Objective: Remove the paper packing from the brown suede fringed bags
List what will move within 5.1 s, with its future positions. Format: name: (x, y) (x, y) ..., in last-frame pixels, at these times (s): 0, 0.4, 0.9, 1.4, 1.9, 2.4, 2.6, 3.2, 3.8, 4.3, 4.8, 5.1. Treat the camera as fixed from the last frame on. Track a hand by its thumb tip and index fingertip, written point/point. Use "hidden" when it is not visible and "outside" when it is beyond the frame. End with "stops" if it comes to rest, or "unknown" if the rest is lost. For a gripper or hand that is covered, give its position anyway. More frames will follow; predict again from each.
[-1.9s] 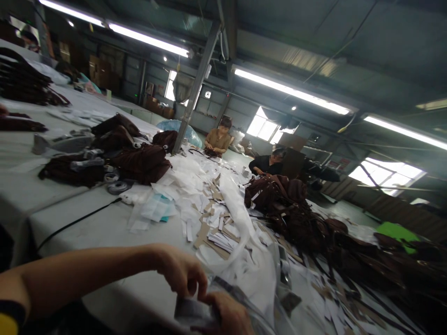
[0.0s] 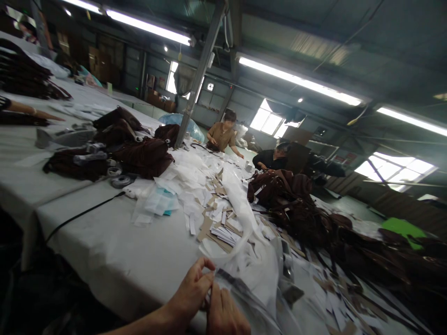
coiled strap in plastic sleeve: (208, 296) (211, 299) (214, 297) (228, 289) (237, 286) (238, 275) (237, 271) (172, 163) (225, 236) (232, 249) (243, 267) (244, 258)
left hand: (219, 268)/(211, 269) (214, 261)/(208, 263) (224, 256)/(218, 258) (238, 249)/(228, 259) (243, 241)/(234, 253) (233, 227)/(228, 245) (257, 257)/(249, 260) (176, 142)/(170, 141) (238, 202)/(227, 202) (232, 217)/(227, 230) (264, 273)/(258, 263) (250, 227)/(242, 239)

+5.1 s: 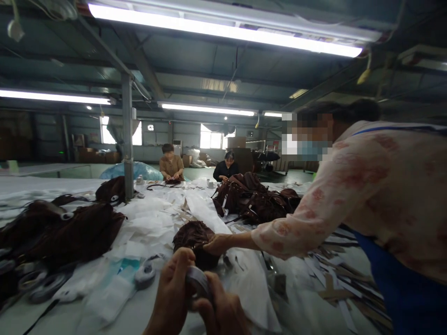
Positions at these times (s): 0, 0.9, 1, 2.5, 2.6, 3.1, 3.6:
coiled strap in plastic sleeve: (196, 284) (197, 312) (194, 312) (199, 297) (199, 293) (197, 286) (171, 270)
left hand: (189, 251)/(192, 266) (201, 287)/(198, 291) (200, 287)/(191, 297) (192, 258)/(188, 275) (188, 255)/(185, 274) (208, 279)/(208, 277) (173, 232)/(170, 237)

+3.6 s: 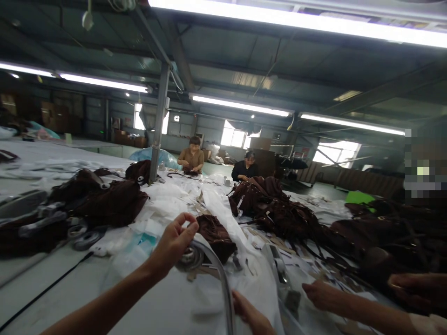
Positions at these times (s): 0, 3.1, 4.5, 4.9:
coiled strap in plastic sleeve: (191, 256) hidden (228, 302) (167, 272)
left hand: (200, 221)/(194, 225) (240, 293)/(239, 290) (240, 270)/(232, 272) (177, 244)/(170, 244)
right hand: outside/(225, 292) (231, 315)/(228, 307) (250, 317)/(244, 327) outside

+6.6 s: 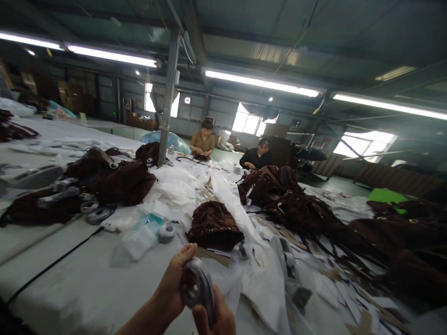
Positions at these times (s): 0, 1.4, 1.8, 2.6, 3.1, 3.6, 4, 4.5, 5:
coiled strap in plastic sleeve: (196, 288) outside outside outside outside outside (184, 334) outside outside
brown and white cardboard strip: hidden hidden hidden (205, 258) (205, 258) (203, 260) (208, 265) (214, 262) (217, 258)
right hand: (202, 300)/(200, 290) outside outside (262, 298)/(257, 303) (206, 254)/(205, 261) (194, 252)/(200, 256) (206, 260)/(209, 265) (218, 265)/(214, 266) (216, 261)/(216, 263)

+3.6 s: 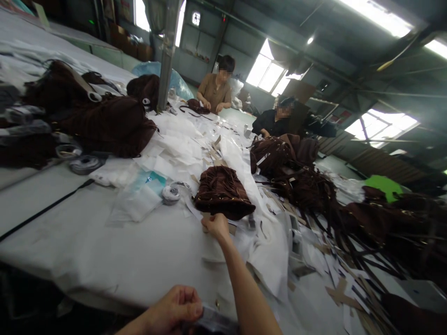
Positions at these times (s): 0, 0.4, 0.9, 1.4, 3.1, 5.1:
coiled strap in plastic sleeve: (199, 324) (203, 322) (204, 325) (206, 327) outside outside
brown and white cardboard strip: (212, 226) (216, 232) (226, 233) (230, 231) hidden outside
left hand: (204, 302)/(198, 312) (207, 302)/(198, 313) (207, 304)/(200, 315) (207, 302)/(199, 312) (217, 315)/(207, 329) outside
right hand: (204, 219)/(209, 223) (217, 230)/(219, 234) (233, 241)/(226, 239) (232, 238)/(229, 237) unknown

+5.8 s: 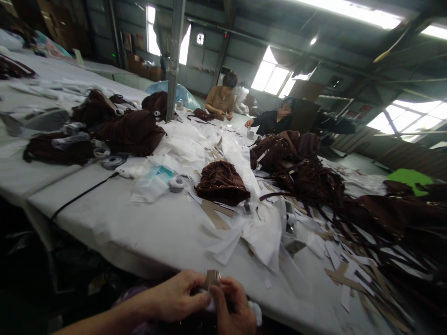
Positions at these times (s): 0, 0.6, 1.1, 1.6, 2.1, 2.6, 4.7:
coiled strap in plastic sleeve: (208, 301) (203, 303) (208, 309) (210, 308) (206, 305) (205, 298) (232, 297)
brown and white cardboard strip: (212, 283) (212, 291) (217, 300) (221, 284) (219, 295) (214, 301) (217, 287)
left hand: (214, 297)/(220, 310) (216, 273)/(205, 298) (222, 276)/(211, 299) (221, 283)/(217, 300) (210, 319)/(218, 312) (208, 304)/(213, 301) (216, 286)/(216, 291)
right hand: (215, 285)/(218, 282) (216, 305)/(214, 295) (216, 307)/(212, 297) (221, 300)/(214, 292) (218, 308)/(225, 274) (221, 291)/(214, 294) (307, 247)/(305, 253)

